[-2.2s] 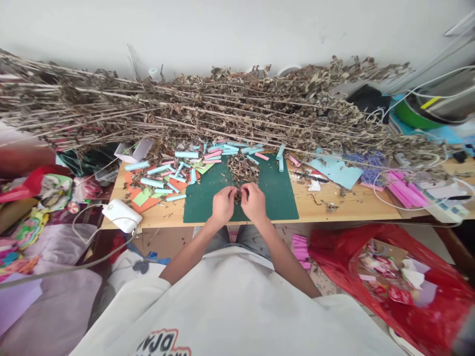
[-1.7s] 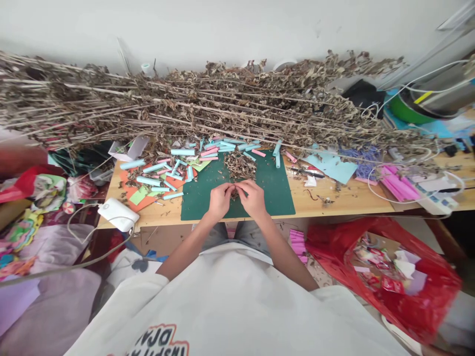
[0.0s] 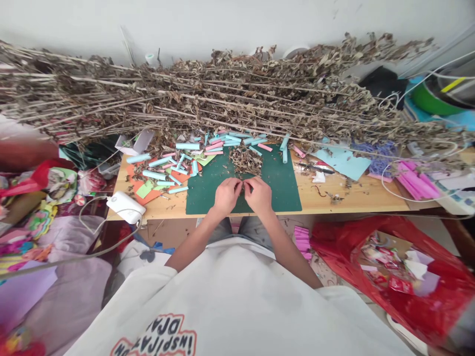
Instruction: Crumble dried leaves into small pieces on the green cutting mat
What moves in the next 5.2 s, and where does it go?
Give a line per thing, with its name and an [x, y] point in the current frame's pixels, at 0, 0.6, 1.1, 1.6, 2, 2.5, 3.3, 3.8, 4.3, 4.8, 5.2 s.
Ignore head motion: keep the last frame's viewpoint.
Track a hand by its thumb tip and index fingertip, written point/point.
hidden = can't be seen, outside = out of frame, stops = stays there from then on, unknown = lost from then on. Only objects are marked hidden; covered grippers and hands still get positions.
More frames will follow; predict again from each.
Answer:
dried leaf sprig: hidden hidden hidden hidden [254, 151] [246, 169] [241, 180] [241, 175] [240, 175] [243, 181] [244, 180]
left hand: [240, 183]/[241, 185] [232, 182]/[235, 179] [237, 184]/[239, 184] [235, 182]/[238, 180] [231, 183]/[235, 182] [242, 180]/[238, 165] [242, 182]/[241, 179] [238, 176]/[239, 178] [239, 179]/[238, 175] [240, 182]/[243, 184] [241, 180]/[242, 182]
right hand: [247, 184]/[242, 183] [248, 182]/[245, 182] [246, 184]/[244, 185] [249, 159]/[252, 158] [256, 146]/[253, 148] [252, 165]/[252, 165] [245, 181]/[240, 180] [251, 177]/[248, 176] [244, 181]/[241, 174] [246, 183]/[243, 184] [250, 179]/[245, 180]

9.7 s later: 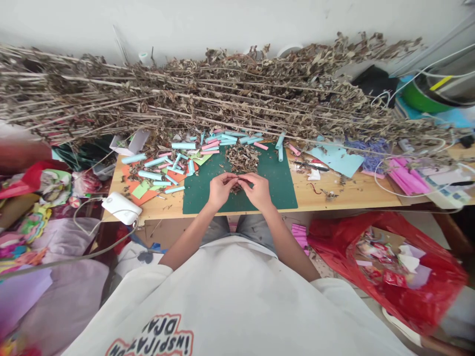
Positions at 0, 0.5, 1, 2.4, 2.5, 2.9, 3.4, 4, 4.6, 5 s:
left hand: [238, 179]/[238, 178] [236, 176]/[236, 177] [238, 180]/[238, 180] [236, 178]/[238, 180] [235, 180]/[240, 178] [236, 193]/[235, 176] [231, 192]/[231, 176] [236, 170]/[240, 153] [230, 161]/[234, 149] [236, 164]/[239, 158]
right hand: [240, 180]/[237, 178] [246, 177]/[243, 179] [241, 181]/[236, 178] [246, 180]/[241, 180] [248, 181]/[239, 180] [251, 183]/[242, 178] [241, 182]/[231, 178] [250, 171]/[250, 159] [258, 160]/[259, 155] [257, 160]/[258, 155]

